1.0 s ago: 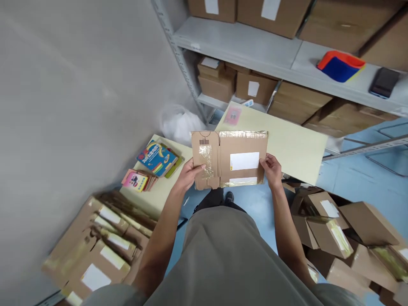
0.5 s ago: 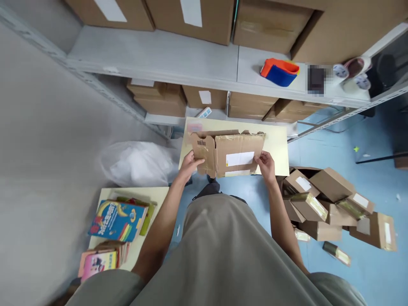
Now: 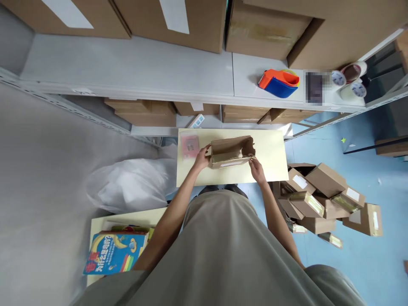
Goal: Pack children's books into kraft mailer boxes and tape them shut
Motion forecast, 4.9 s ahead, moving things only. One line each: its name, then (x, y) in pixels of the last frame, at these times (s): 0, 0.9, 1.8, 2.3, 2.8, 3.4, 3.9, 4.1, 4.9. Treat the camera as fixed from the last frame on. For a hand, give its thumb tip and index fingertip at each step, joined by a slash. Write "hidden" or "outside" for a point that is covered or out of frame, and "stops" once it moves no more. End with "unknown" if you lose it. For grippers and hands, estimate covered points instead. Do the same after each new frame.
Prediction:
orange and blue tape dispenser: (279, 82) (279, 82) (279, 82) (279, 82) (279, 82) (279, 82) (279, 82) (277, 81) (271, 112)
left hand: (214, 154)/(213, 144) (216, 148)/(215, 148) (230, 164)/(225, 152) (230, 153)/(223, 139) (224, 154)/(224, 149) (222, 152)/(222, 149) (245, 124)/(244, 122) (265, 95)/(265, 92) (246, 127)/(244, 112)
right hand: (248, 161)/(246, 159) (258, 145)/(248, 144) (255, 162)/(253, 151) (255, 149)/(258, 138) (254, 150)/(251, 149) (252, 151)/(249, 150) (272, 118)/(273, 107) (272, 90)/(280, 78) (267, 127)/(270, 113)

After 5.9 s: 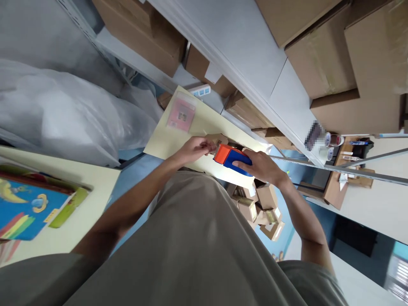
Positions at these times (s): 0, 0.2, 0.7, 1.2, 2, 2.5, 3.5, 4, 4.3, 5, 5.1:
small kraft mailer box: (221, 145) (221, 145) (223, 148) (225, 157) (225, 153) (228, 151) (233, 152) (231, 150) (234, 151) (226, 152) (227, 152)
orange and blue tape dispenser: (235, 159) (255, 159) (255, 154) (256, 157) (251, 163) (259, 163) (246, 157) (255, 160) (261, 160) (240, 161) (241, 162)
left hand: (219, 148)/(214, 150) (201, 135)/(197, 139) (212, 142)/(207, 144) (212, 153)/(208, 133) (224, 157)/(228, 151) (222, 156)/(225, 148) (236, 167)/(232, 144) (225, 158)/(232, 139) (228, 158)/(234, 139) (218, 158)/(227, 141) (218, 159)/(228, 141)
right hand: (233, 162)/(241, 163) (250, 163)/(267, 167) (250, 152)/(265, 164) (250, 156)/(266, 168) (244, 163)/(263, 173) (253, 163)/(267, 170) (245, 158)/(249, 155) (257, 160)/(260, 163) (263, 160)/(266, 163) (238, 161)/(240, 162) (240, 162)/(241, 164)

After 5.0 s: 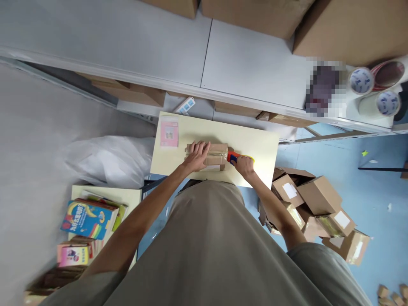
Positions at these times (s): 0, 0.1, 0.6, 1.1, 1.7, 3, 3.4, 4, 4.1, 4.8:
small kraft mailer box: (208, 156) (208, 155) (183, 161) (183, 161) (198, 141) (210, 161) (212, 157) stops
orange and blue tape dispenser: (239, 159) (240, 160) (255, 121) (256, 73) stops
left hand: (206, 163)/(209, 143) (207, 164)/(210, 143) (239, 144)/(241, 113) (231, 120)/(241, 93) unknown
right hand: (232, 160)/(239, 161) (234, 161)/(240, 163) (253, 129)/(263, 126) (256, 85)/(260, 68) (220, 139)/(222, 137) (230, 151)/(232, 146) (234, 160)/(230, 159) (234, 152)/(231, 159) (233, 153)/(231, 159) (237, 153)/(238, 162)

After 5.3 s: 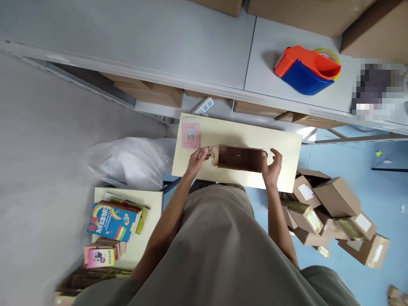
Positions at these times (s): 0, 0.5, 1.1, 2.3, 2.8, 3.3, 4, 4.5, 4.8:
small pink book in plastic sleeve: (191, 134) (190, 136) (192, 139) (241, 150) (239, 157) (234, 153) stops
left hand: (207, 149)/(208, 149) (182, 141)/(182, 139) (184, 142)/(185, 143) (237, 155)/(238, 152) (233, 159)/(240, 156) (217, 159)/(212, 152) (219, 158)/(219, 158) (220, 165)/(215, 150) (221, 163)/(223, 152)
right hand: (263, 154)/(268, 149) (186, 146)/(191, 137) (191, 148)/(191, 146) (254, 164)/(255, 155) (257, 165)/(257, 150) (273, 159)/(271, 155) (256, 164)/(255, 156) (248, 167)/(248, 158) (246, 166)/(248, 156)

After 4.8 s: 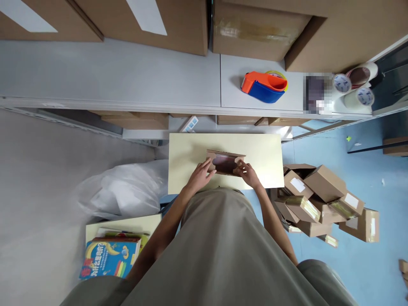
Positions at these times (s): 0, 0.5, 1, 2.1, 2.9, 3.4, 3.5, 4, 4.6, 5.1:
orange and blue tape dispenser: (264, 87) (264, 87) (264, 87) (264, 87) (264, 87) (264, 87) (264, 87) (263, 87) (252, 120) (239, 168)
left hand: (214, 170)/(214, 161) (214, 163)/(209, 150) (211, 163)/(211, 159) (208, 158)/(208, 155) (213, 164)/(214, 159) (214, 166)/(216, 161) (215, 164)/(216, 157) (250, 118)/(256, 107) (247, 149)/(244, 142) (242, 189)/(239, 184)
right hand: (238, 170)/(237, 161) (238, 170)/(238, 161) (241, 169)/(238, 163) (241, 163)/(241, 161) (246, 165)/(248, 163) (249, 163)/(248, 161) (250, 160)/(250, 157) (257, 97)/(264, 83) (250, 133)/(257, 120) (240, 185)/(245, 169)

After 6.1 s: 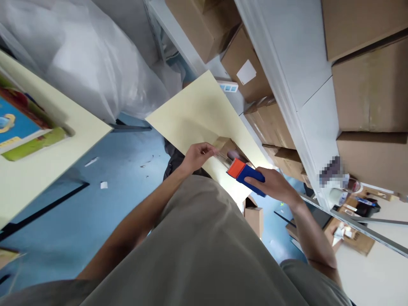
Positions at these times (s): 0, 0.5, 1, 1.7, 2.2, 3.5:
small kraft mailer box: (231, 156) (231, 156) (230, 157) (230, 158) (232, 162) (233, 167)
orange and blue tape dispenser: (246, 176) (258, 169) (253, 165) (249, 166) (249, 170) (247, 174)
left hand: (221, 151)/(216, 154) (213, 138)/(209, 142) (220, 142)/(216, 147) (225, 164)/(232, 138) (230, 166)/(236, 151) (222, 167)/(230, 159)
right hand: (244, 177)/(253, 181) (252, 166)/(265, 176) (250, 160)/(262, 171) (247, 163)/(259, 173) (246, 168)/(257, 175) (245, 174)/(253, 176)

